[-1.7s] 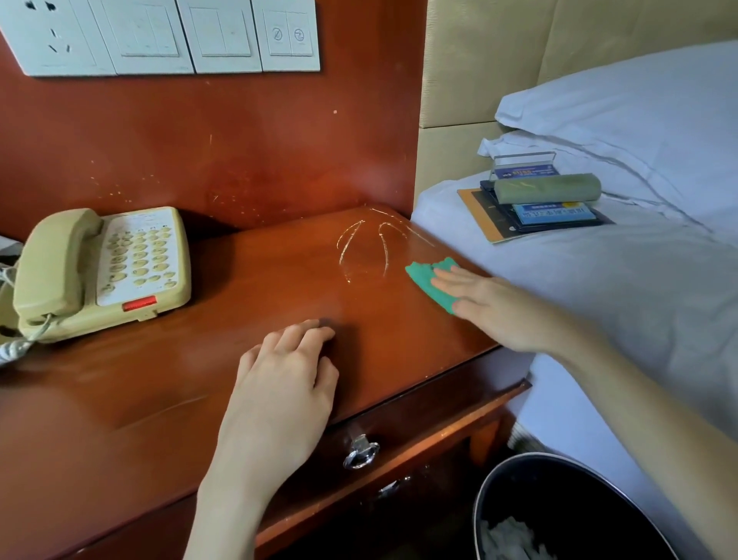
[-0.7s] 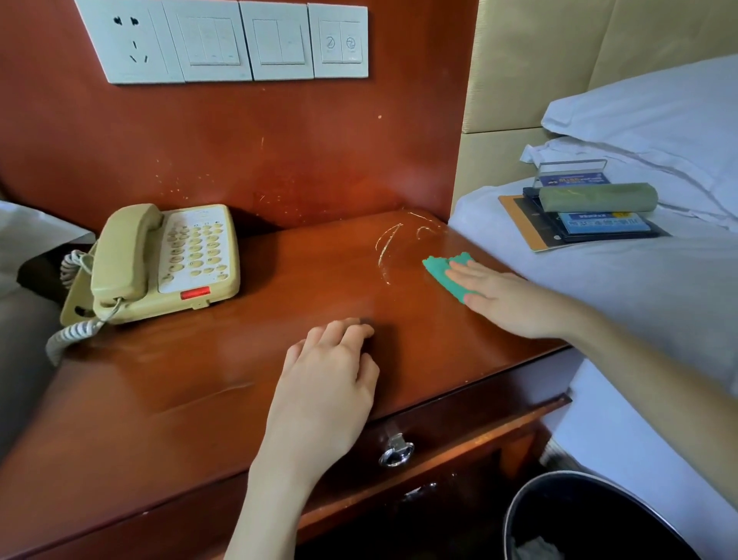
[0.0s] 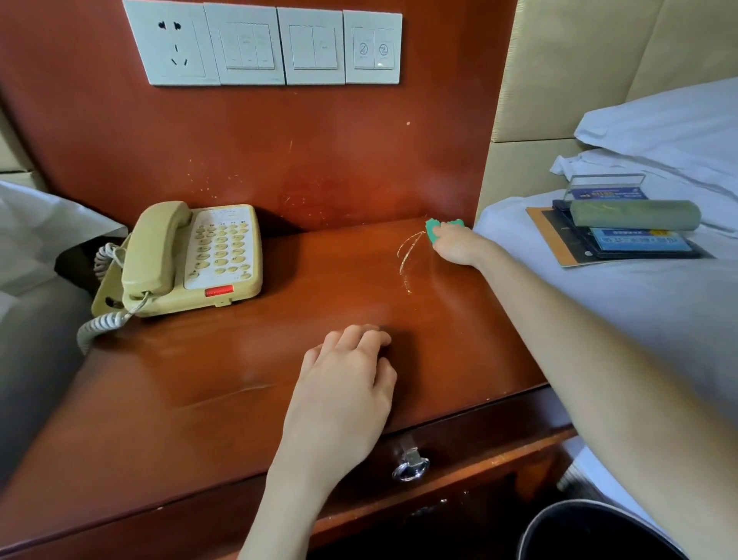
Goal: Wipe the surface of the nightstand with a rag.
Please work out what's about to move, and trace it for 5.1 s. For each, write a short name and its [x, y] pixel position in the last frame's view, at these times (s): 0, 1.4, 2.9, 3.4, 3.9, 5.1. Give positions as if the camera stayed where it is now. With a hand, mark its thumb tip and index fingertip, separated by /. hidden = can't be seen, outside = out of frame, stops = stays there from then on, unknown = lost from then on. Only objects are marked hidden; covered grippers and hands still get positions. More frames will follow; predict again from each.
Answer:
green rag: [442, 230] [469, 274] hidden [405, 318] [533, 326] [133, 452]
left hand: [383, 350]/[394, 328] [381, 349]/[392, 334] [376, 343]/[386, 330] [366, 342]/[378, 333] [368, 342]/[380, 334] outside
right hand: [446, 239]/[440, 226] [485, 289]/[463, 265] unknown

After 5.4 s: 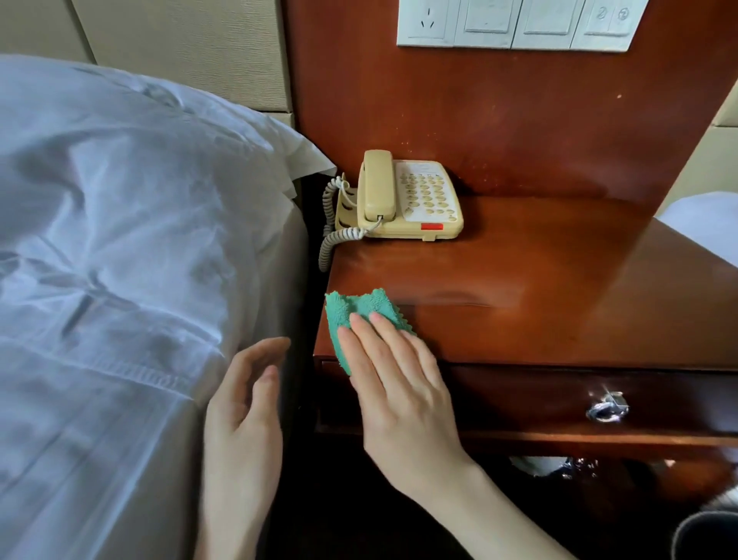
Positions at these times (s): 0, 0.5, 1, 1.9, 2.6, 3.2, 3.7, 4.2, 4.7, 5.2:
green rag: [361, 321] [397, 325] [327, 329] [447, 254] [528, 250] [485, 199] [587, 202] [603, 230] [571, 297] [715, 302]
left hand: [268, 366]/[294, 342] [270, 370]/[294, 348] [258, 372]/[285, 352] [345, 313]/[362, 285] [457, 262]/[452, 248] [449, 269]/[449, 265] [450, 271]/[451, 266] [454, 273]/[449, 265] [456, 279]/[450, 270] [523, 283]/[515, 268]
right hand: [371, 368]/[349, 322] [405, 386]/[380, 334] [347, 369]/[308, 335] [457, 258]/[439, 241] [537, 267]/[514, 243] [485, 206]/[477, 195] [592, 205]/[590, 194] [612, 243]/[598, 222] [593, 327]/[551, 291] outside/[710, 291]

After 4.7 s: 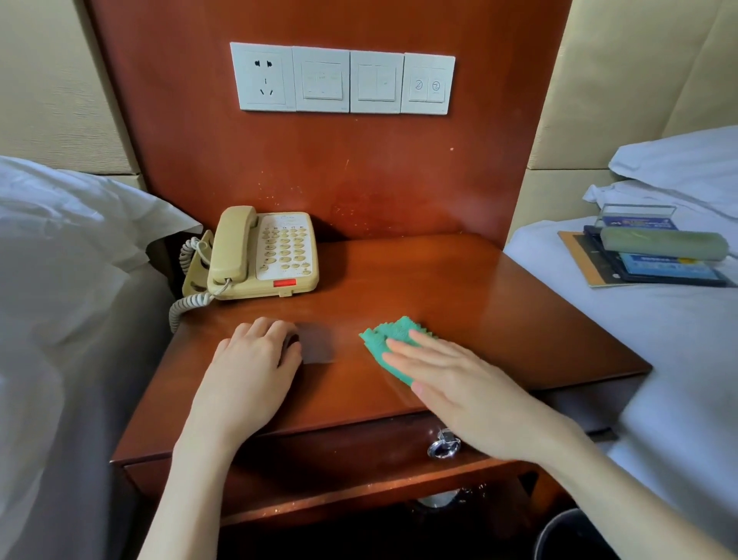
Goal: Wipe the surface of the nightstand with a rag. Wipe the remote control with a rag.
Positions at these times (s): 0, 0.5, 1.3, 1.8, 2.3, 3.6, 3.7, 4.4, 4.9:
green rag: [395, 344] [523, 326] [498, 365] [577, 329] [517, 275] [571, 352] stops
pale gray-green remote control: [663, 242] [663, 242] [663, 242] [663, 242] [663, 242] [663, 242] [663, 242] [664, 241] [655, 191]
left hand: [297, 339]/[297, 327] [354, 335]/[354, 319] [437, 335]/[446, 335] [445, 338]/[454, 337] [441, 335]/[450, 338] [548, 254]/[571, 262] [557, 246]/[580, 252] [618, 245]/[605, 233] [602, 193]/[602, 168]
right hand: [411, 373]/[376, 341] [544, 349]/[516, 318] [520, 404]/[494, 368] [599, 344]/[575, 317] [519, 286]/[510, 266] [664, 266]/[648, 257] [687, 253]/[671, 245] [717, 252]/[713, 224] [677, 232]/[685, 196]

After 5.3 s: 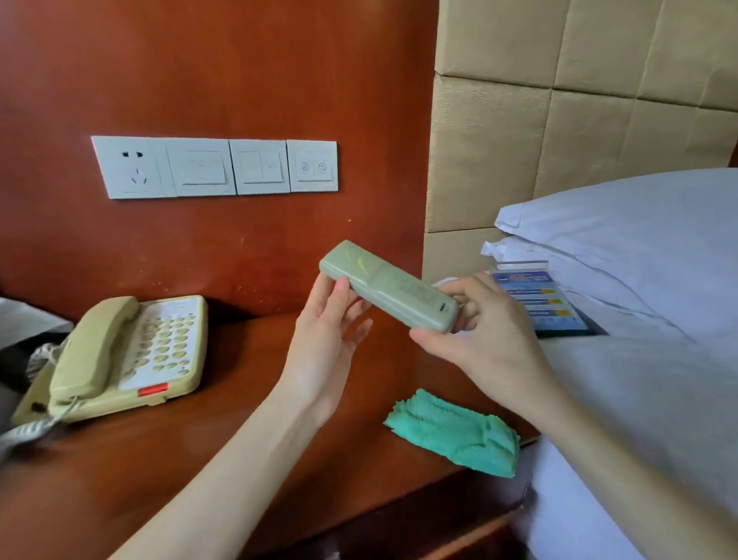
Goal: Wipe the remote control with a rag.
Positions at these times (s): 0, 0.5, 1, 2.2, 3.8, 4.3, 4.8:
green rag: [454, 433] [454, 433] [432, 428] [297, 324] [296, 323] [255, 352] [250, 376]
pale gray-green remote control: [389, 286] [268, 359] [274, 368] [242, 359] [257, 363] [234, 357] [223, 351]
left hand: [352, 279]/[355, 253] [243, 334]/[259, 307] [261, 329]/[309, 357] [241, 326]/[268, 344] [249, 319]/[283, 348] [228, 315]/[271, 339] [207, 315]/[252, 338]
right hand: [410, 336]/[426, 303] [281, 417]/[306, 377] [420, 465]/[399, 414] [297, 325]/[285, 300] [296, 328]/[290, 301] [270, 362]/[251, 347] [258, 385]/[234, 372]

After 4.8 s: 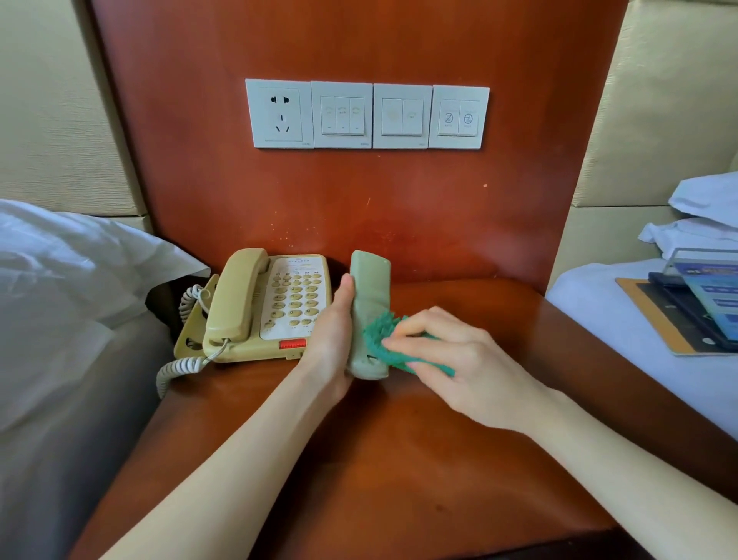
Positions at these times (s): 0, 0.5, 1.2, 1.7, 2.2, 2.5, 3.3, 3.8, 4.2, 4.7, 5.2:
green rag: [400, 345] [447, 295] [417, 312] [393, 331] [458, 286] [496, 285] [480, 294] [465, 302] [435, 326] [387, 380] [469, 295]
pale gray-green remote control: [370, 314] [410, 335] [399, 337] [384, 314] [421, 338] [409, 335] [376, 342] [399, 341] [404, 343] [352, 321] [396, 335]
left hand: [353, 273]/[394, 304] [401, 282]/[440, 325] [396, 286]/[426, 323] [375, 275]/[410, 304] [430, 294]/[445, 324] [415, 295]/[432, 318] [395, 292]/[390, 322] [407, 283]/[425, 318] [394, 285]/[434, 305] [320, 272]/[370, 284] [393, 276]/[428, 301]
right hand: [410, 357]/[384, 339] [455, 304]/[438, 280] [435, 324]/[413, 307] [408, 348]/[384, 335] [473, 291]/[455, 271] [498, 269]/[491, 244] [474, 282]/[473, 257] [462, 291]/[456, 265] [426, 326]/[406, 296] [397, 390]/[364, 383] [476, 283]/[462, 258]

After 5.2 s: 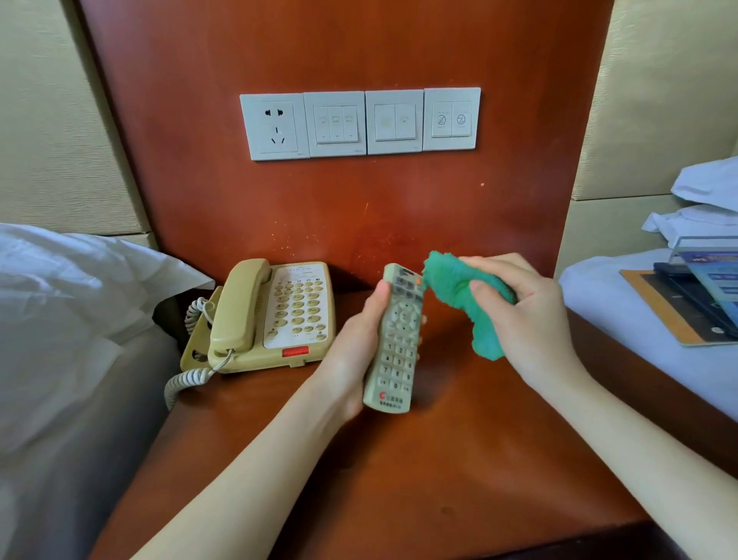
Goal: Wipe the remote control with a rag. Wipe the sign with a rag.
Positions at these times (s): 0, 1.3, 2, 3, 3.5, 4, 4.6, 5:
green rag: [467, 294] [487, 436] stops
pale gray-green remote control: [395, 338] [350, 322] [395, 343] [352, 315] stops
left hand: [390, 280]/[427, 303] [321, 289]/[359, 292] [370, 330]/[378, 311] [271, 289]/[296, 284] [292, 289]/[316, 286] [451, 295]/[465, 304] [674, 285]/[669, 271] [731, 294]/[728, 293]
right hand: [474, 282]/[458, 259] [427, 365]/[416, 371] [398, 390]/[399, 308] [345, 343]/[351, 297] [378, 315]/[375, 281] [585, 267]/[569, 264] outside outside

